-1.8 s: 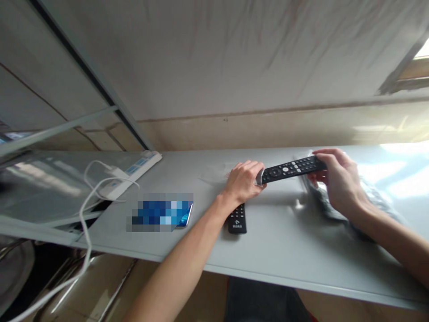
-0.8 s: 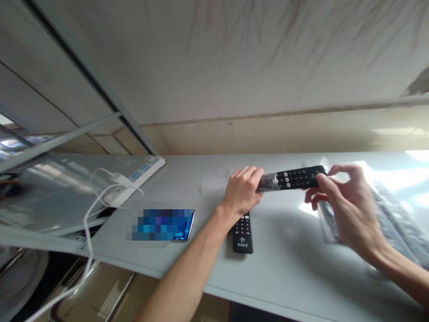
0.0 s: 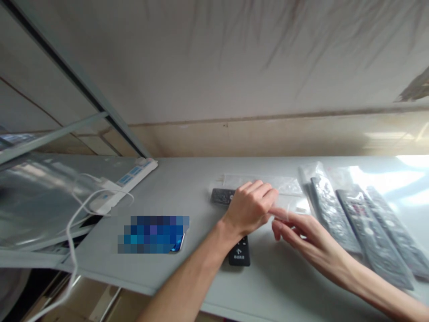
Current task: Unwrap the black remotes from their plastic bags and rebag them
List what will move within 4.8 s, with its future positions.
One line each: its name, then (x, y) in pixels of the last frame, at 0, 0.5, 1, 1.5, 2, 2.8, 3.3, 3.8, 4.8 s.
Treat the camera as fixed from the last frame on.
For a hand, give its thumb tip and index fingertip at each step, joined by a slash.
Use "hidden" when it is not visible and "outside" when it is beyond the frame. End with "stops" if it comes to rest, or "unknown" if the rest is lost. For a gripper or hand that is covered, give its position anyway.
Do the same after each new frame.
black remote control: (240, 199) (276, 191) outside (366, 253) (343, 281) stops
clear plastic bag: (249, 199) (290, 185) outside (360, 238) (337, 266) stops
clear plastic bag: (261, 184) (261, 184) (261, 184) (261, 184) (261, 184) (268, 190) (296, 174) (301, 170) (276, 171)
left hand: (271, 200)/(270, 202) (255, 188)/(263, 173) (278, 204)/(280, 183) (270, 204)/(274, 190) (267, 202)/(273, 191) (259, 196)/(270, 180) (263, 181)/(265, 176) (258, 173)/(258, 177) (253, 164)/(248, 174)
right hand: (274, 222)/(260, 219) (315, 186)/(305, 177) (336, 166)/(327, 171) (301, 193)/(310, 158) (312, 209)/(289, 176) (299, 198)/(296, 200) (335, 176)/(341, 174) (340, 169)/(351, 174) (320, 180)/(341, 155)

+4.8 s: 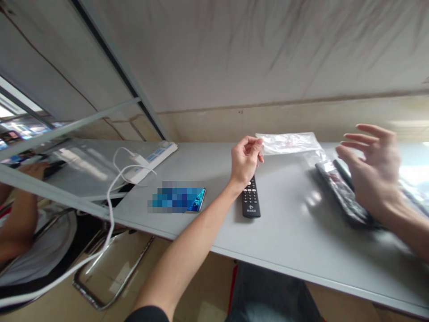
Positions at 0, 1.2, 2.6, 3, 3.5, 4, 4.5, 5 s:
clear plastic bag: (288, 143) (298, 175) (304, 162) (282, 160) (283, 166) (280, 166) (270, 168) (271, 164)
left hand: (267, 135)/(261, 148) (308, 173)/(295, 178) (284, 164)/(293, 132) (252, 158)/(284, 132) (274, 164)/(292, 153) (272, 163)/(287, 157) (270, 166)/(277, 163) (260, 161)/(266, 161)
right hand: (331, 153)/(354, 130) (293, 179)/(293, 178) (313, 165)/(315, 149) (316, 157)/(314, 146) (306, 165)/(313, 163) (304, 168)/(298, 165) (300, 173)/(297, 175) (298, 175)/(294, 176)

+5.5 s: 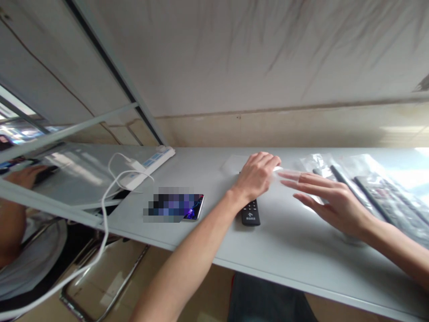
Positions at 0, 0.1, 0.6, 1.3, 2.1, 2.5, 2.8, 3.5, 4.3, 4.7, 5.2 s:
black remote control: (249, 202) (249, 202) (249, 202) (253, 204) (262, 198) (264, 196) (296, 178) (309, 167) (312, 164) (320, 163) (321, 168)
clear plastic bag: (263, 168) (262, 171) (261, 172) (258, 168) (260, 171) (260, 169) (257, 169) (244, 167) (245, 175) stops
left hand: (269, 171)/(279, 169) (271, 174)/(283, 170) (268, 170)/(276, 169) (264, 166)/(269, 162) (269, 166)/(274, 165) (271, 164)/(276, 161) (264, 164)/(274, 159) (258, 166)/(264, 164) (265, 173)/(275, 165) (263, 171)/(268, 165) (265, 171)/(268, 170)
right hand: (294, 194)/(278, 181) (294, 195)/(276, 181) (300, 195)/(282, 184) (279, 229)/(255, 220) (282, 215)/(275, 219) (280, 204)/(279, 193) (320, 164)/(323, 159) (337, 148)/(350, 148) (335, 152)/(345, 152) (346, 153)/(355, 149) (349, 157)/(354, 151)

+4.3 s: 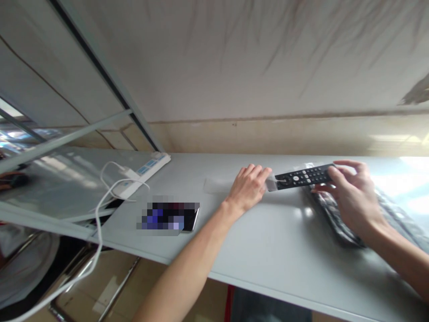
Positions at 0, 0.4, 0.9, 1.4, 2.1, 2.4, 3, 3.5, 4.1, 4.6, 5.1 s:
black remote control: (304, 177) (311, 176) (312, 180) (284, 184) (276, 188) (275, 188) (268, 194) (309, 176) (302, 178) (297, 178) (284, 181)
clear plastic bag: (240, 185) (240, 181) (241, 183) (239, 188) (240, 184) (241, 184) (247, 188) (285, 178) (280, 180) stops
left hand: (260, 183)/(269, 175) (258, 180)/(262, 175) (260, 181)/(263, 180) (264, 189)/(268, 184) (264, 187)/(270, 184) (263, 186)/(269, 184) (275, 197)/(277, 191) (269, 184)/(269, 171) (270, 185)/(268, 179) stops
right hand: (326, 166)/(335, 165) (336, 167)/(344, 163) (338, 171)/(343, 165) (304, 179)/(304, 171) (296, 185)/(290, 181) (293, 187)/(287, 185) (285, 199)/(278, 192) (335, 169)/(342, 165) (318, 184)/(340, 170) (316, 186)/(333, 169) (313, 187)/(313, 171)

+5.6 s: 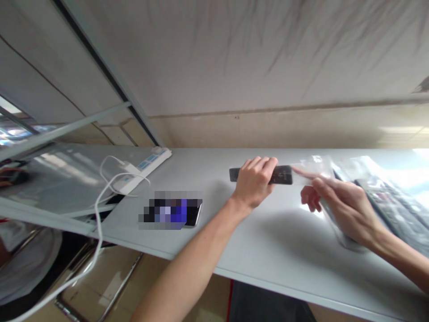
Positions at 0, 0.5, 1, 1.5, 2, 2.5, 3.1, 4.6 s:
black remote control: (261, 174) (284, 171) (298, 186) (308, 199) stops
clear plastic bag: (265, 174) (292, 168) (305, 176) (306, 193) stops
left hand: (271, 174)/(275, 169) (281, 182)/(280, 159) (303, 194)/(306, 169) (306, 203)/(321, 182) (281, 185)/(286, 186) (270, 181)/(272, 191) (267, 189)/(268, 190) (270, 193)/(277, 199)
right hand: (313, 183)/(295, 169) (316, 171)/(329, 142) (309, 177)/(344, 140) (307, 188)/(311, 152) (301, 187)/(295, 178) (303, 187)/(293, 175) (302, 189)/(289, 175) (299, 188)/(286, 179)

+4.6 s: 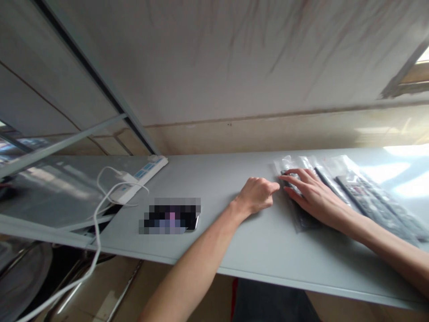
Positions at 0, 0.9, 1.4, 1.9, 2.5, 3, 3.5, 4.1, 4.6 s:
black remote control: (298, 200) (298, 200) (298, 200) (298, 200) (298, 200) (298, 200) (298, 200) (298, 200) (286, 188)
clear plastic bag: (295, 195) (295, 195) (295, 195) (295, 195) (295, 195) (295, 195) (295, 195) (295, 195) (278, 178)
left hand: (263, 194)/(271, 198) (261, 191)/(267, 197) (259, 189)/(264, 194) (255, 187)/(259, 192) (253, 186)/(258, 191) (256, 187)/(256, 189) (254, 186)/(252, 186) (258, 187)/(262, 191) (281, 172)/(272, 159)
right hand: (289, 187)/(277, 180) (285, 192)/(276, 185) (283, 195)/(272, 183) (283, 196)/(273, 180) (282, 197)/(271, 181) (284, 193)/(277, 167) (286, 192)/(279, 166) (285, 196)/(276, 169) (286, 199)/(291, 157)

